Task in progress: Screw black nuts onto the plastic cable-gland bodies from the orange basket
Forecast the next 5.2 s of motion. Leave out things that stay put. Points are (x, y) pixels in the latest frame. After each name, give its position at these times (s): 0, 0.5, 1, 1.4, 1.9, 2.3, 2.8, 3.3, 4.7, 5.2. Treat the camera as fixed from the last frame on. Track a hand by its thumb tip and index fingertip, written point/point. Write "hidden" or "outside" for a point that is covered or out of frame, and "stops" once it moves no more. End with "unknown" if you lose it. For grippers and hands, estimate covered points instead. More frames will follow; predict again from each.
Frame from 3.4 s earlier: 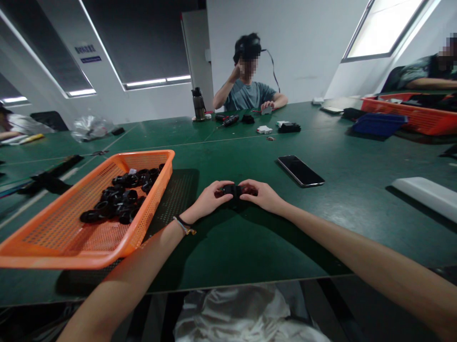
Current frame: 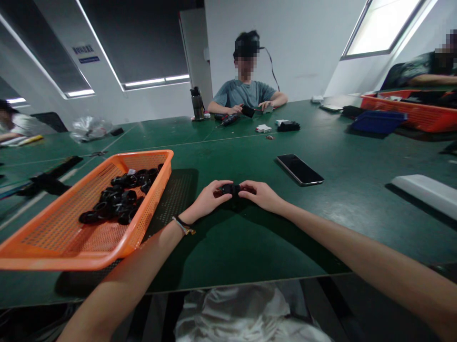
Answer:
right hand: (237, 194)/(236, 193) (238, 193)/(237, 193) (238, 193)/(237, 194) (238, 192)/(237, 194) (238, 191)/(238, 194) (238, 191)/(239, 195) (238, 190)/(239, 196) (237, 189)/(242, 197) stops

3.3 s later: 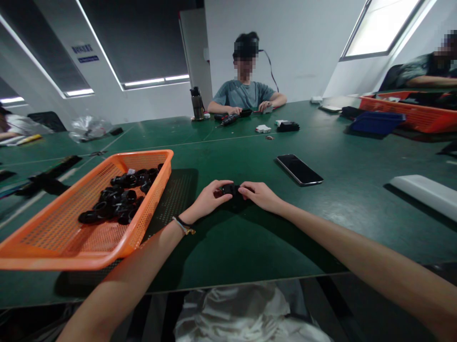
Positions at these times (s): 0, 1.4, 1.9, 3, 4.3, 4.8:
right hand: (237, 189)/(241, 197) (237, 187)/(244, 199) (238, 187)/(244, 199) (239, 196)/(234, 188) stops

